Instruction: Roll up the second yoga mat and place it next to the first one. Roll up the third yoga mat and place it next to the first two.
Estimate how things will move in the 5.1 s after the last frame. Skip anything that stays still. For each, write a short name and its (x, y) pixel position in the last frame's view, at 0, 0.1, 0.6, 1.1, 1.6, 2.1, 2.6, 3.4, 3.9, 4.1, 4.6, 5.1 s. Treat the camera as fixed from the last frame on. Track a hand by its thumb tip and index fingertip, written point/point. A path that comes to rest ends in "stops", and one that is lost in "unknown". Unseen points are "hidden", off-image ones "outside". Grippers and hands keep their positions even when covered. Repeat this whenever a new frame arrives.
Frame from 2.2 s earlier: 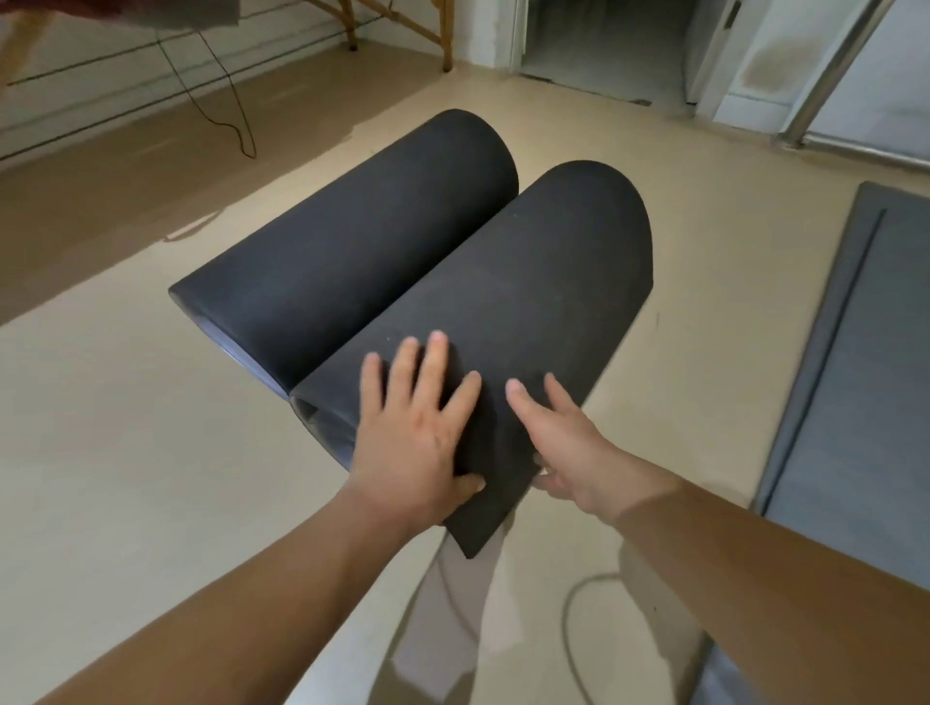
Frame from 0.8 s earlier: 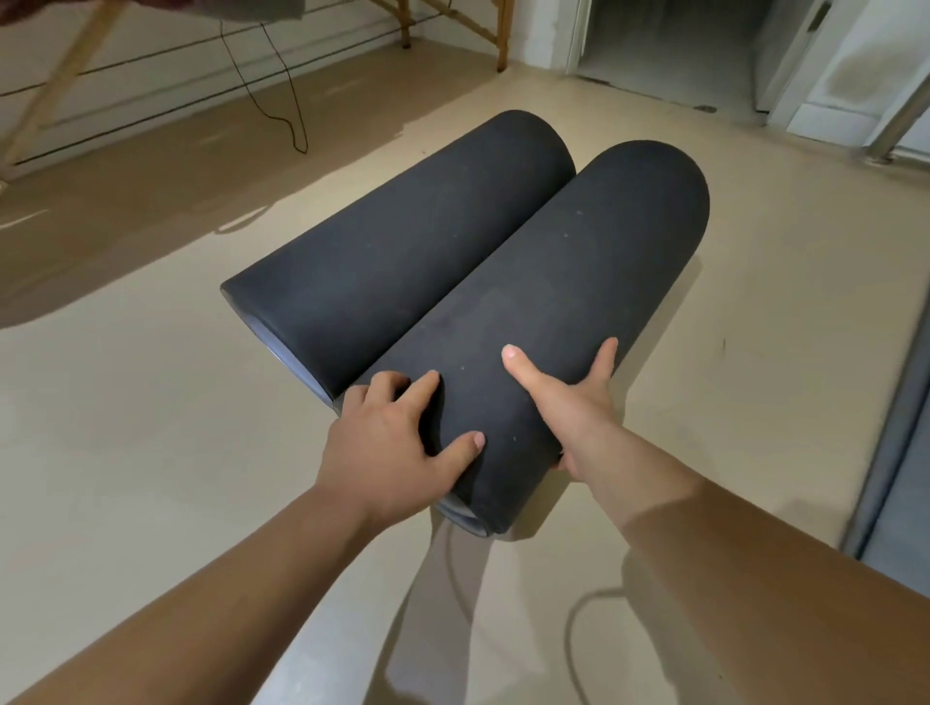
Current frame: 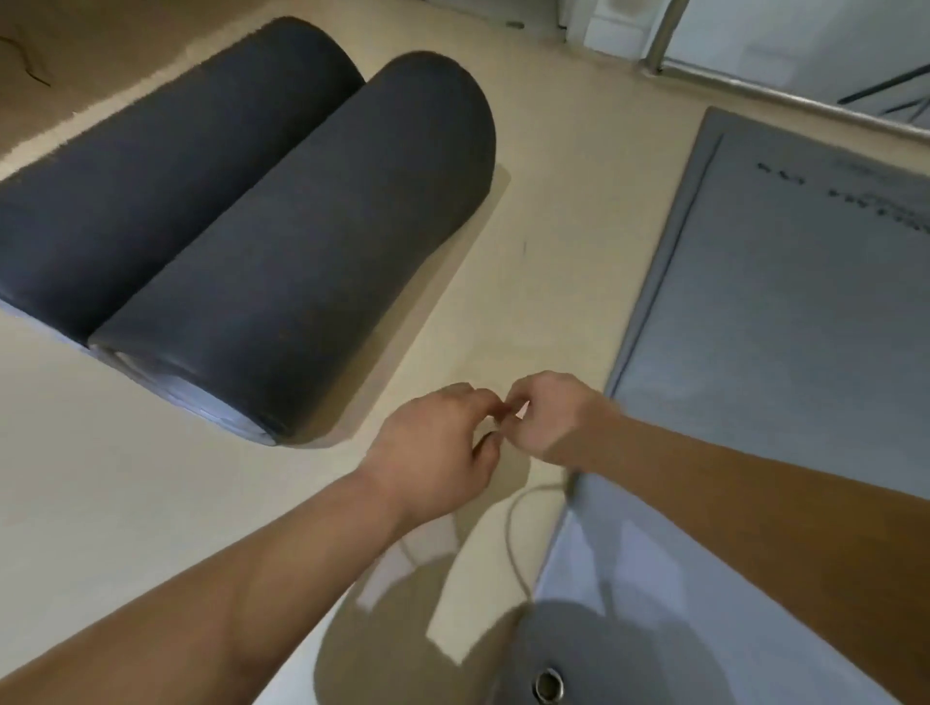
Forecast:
black and grey yoga mat: (792, 363) (792, 363) outside outside outside outside outside outside outside outside outside outside
left hand: (497, 430)/(506, 408) (562, 496)/(564, 472) outside outside (856, 493)/(813, 494) (914, 624)/(863, 650) outside (840, 694)/(907, 570) (791, 629)/(909, 555) (828, 660)/(926, 578) (858, 631)/(890, 555) (873, 581)/(873, 487)
right hand: (500, 415)/(504, 420) (571, 463)/(575, 465) outside outside outside outside outside outside outside outside outside outside

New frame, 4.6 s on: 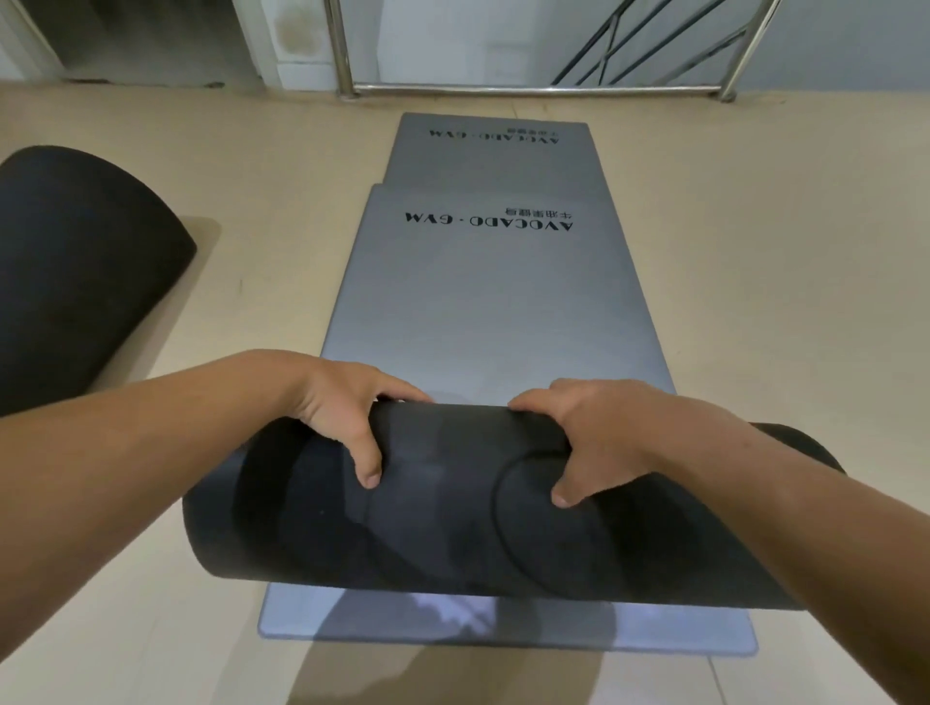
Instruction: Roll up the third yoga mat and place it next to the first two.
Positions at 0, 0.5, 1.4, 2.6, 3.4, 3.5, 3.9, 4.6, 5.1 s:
black and grey yoga mat: (487, 451) (472, 427) (486, 426) (469, 389) (463, 389) (464, 419) (467, 472) (481, 414) (478, 468)
left hand: (372, 487)/(433, 421) (395, 447)/(414, 378) (395, 503)/(433, 395) (405, 454)/(413, 333) (382, 457)/(410, 356) (374, 485)/(416, 396) (374, 461)/(398, 371) (390, 468)/(407, 366) (413, 513)/(412, 449)
right hand: (553, 497)/(508, 405) (501, 482)/(489, 381) (510, 519)/(499, 404) (469, 480)/(474, 355) (496, 451)/(481, 370) (512, 480)/(488, 391) (506, 455)/(488, 371) (466, 498)/(469, 354) (514, 514)/(469, 390)

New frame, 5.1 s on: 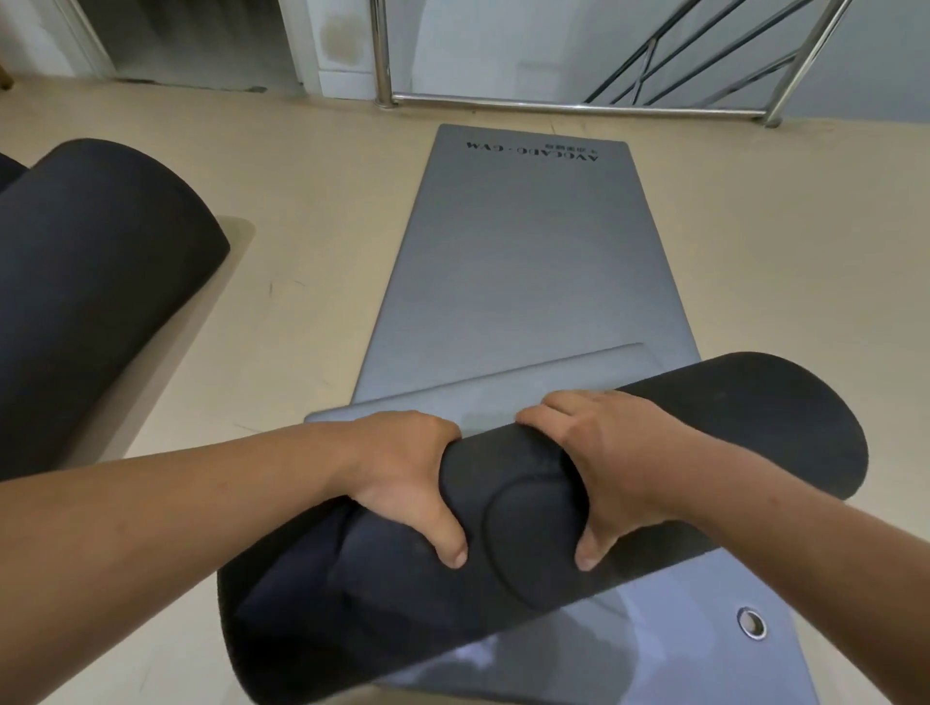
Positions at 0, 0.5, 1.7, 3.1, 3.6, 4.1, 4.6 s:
black and grey yoga mat: (530, 509) (517, 453) (533, 386) (293, 334) (390, 342) (462, 347) (519, 347)
left hand: (459, 558)/(455, 481) (353, 577)/(365, 467) (415, 536)/(437, 419) (222, 494)/(217, 461) (326, 533)/(347, 464) (362, 548)/(383, 435) (424, 510)/(474, 414)
right hand: (571, 567)/(518, 419) (495, 393)/(502, 358) (470, 435)/(591, 387) (305, 361)/(352, 375) (449, 396)/(465, 389) (487, 403)/(557, 362) (526, 390)/(574, 329)

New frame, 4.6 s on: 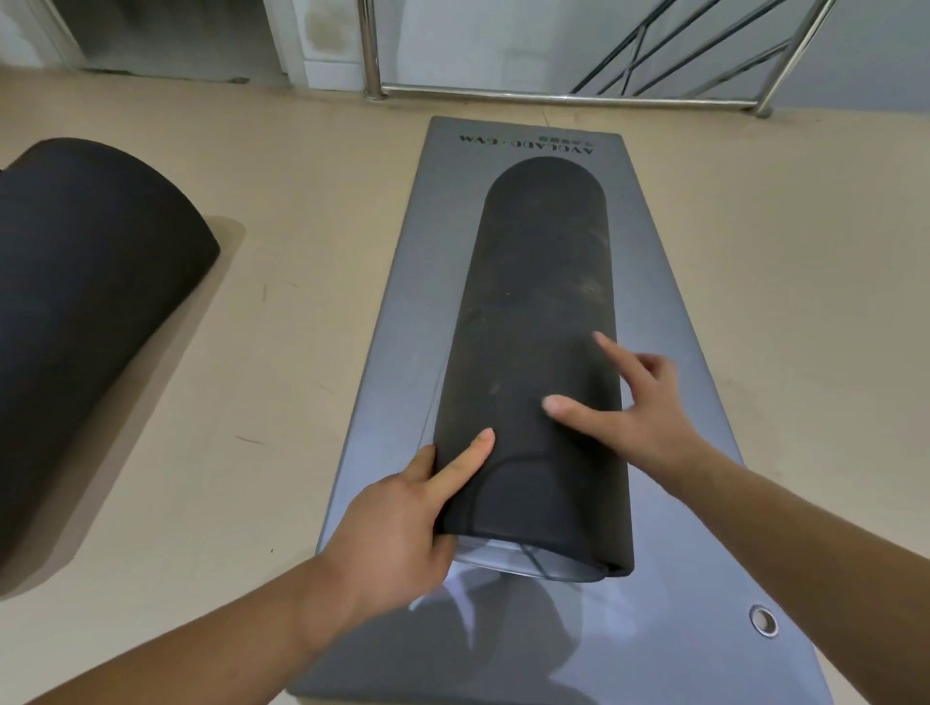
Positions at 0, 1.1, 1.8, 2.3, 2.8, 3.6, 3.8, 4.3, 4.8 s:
black and grey yoga mat: (538, 356) (519, 364) (212, 356) (191, 353) (172, 353) (200, 351) (192, 352) (174, 363) (165, 378)
left hand: (444, 527)/(495, 428) (461, 496)/(429, 423) (72, 514)/(50, 476) (46, 505)/(3, 453) (110, 506)/(30, 410) (167, 504)/(179, 446) (137, 567)/(155, 437) outside outside
right hand: (547, 402)/(590, 335) (550, 446)/(592, 412) (152, 440)/(255, 392) (70, 445)/(212, 398) (103, 440)/(173, 417) (216, 434)/(245, 420) (184, 441)/(250, 415) (51, 455)/(157, 370) outside/(86, 391)

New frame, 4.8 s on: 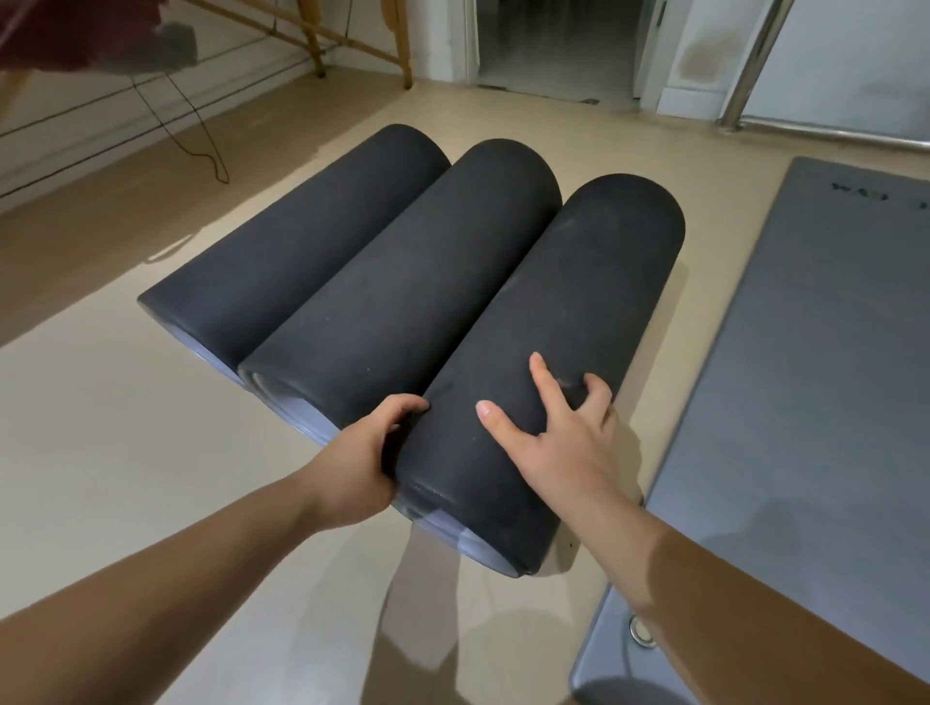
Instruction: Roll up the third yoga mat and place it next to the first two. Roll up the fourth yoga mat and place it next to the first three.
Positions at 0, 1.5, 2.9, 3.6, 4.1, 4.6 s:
black and grey yoga mat: (545, 356) (563, 344) stops
black and grey yoga mat: (828, 392) outside outside outside outside outside
left hand: (387, 480)/(430, 413) outside/(747, 694) (899, 703)/outside outside outside outside
right hand: (486, 405)/(536, 354) (820, 609)/(834, 626) outside outside outside outside

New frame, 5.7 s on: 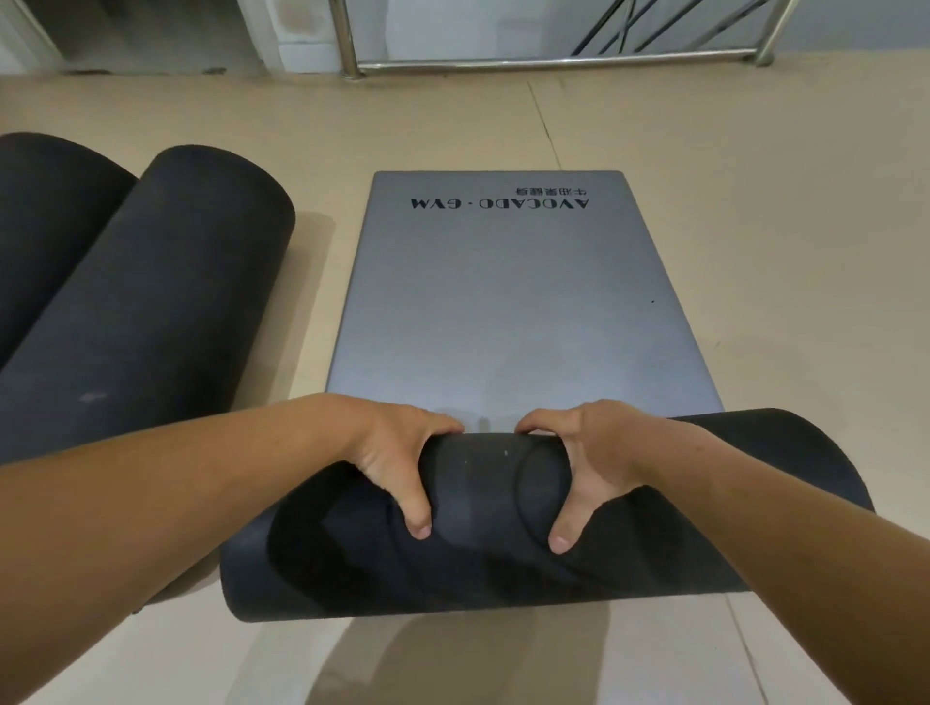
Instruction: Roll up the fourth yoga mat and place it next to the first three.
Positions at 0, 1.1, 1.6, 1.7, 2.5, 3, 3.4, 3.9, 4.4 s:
black and grey yoga mat: (501, 451) (497, 450) (520, 444) (519, 431) (518, 447) (527, 469) (533, 416) (533, 399) (530, 374)
left hand: (425, 534)/(467, 452) (410, 521)/(473, 447) (448, 530)/(457, 419) (425, 579)/(450, 421) (431, 534)/(454, 445) (411, 428)/(421, 337) (433, 515)/(438, 359) (424, 461)/(445, 329) (413, 482)/(420, 344)
right hand: (552, 543)/(514, 436) (533, 539)/(513, 437) (532, 408)/(539, 362) (526, 381)/(542, 351) (563, 535)/(528, 400) (551, 437)/(534, 352) (501, 375)/(526, 350) (530, 469)/(527, 349) (530, 431)/(497, 313)

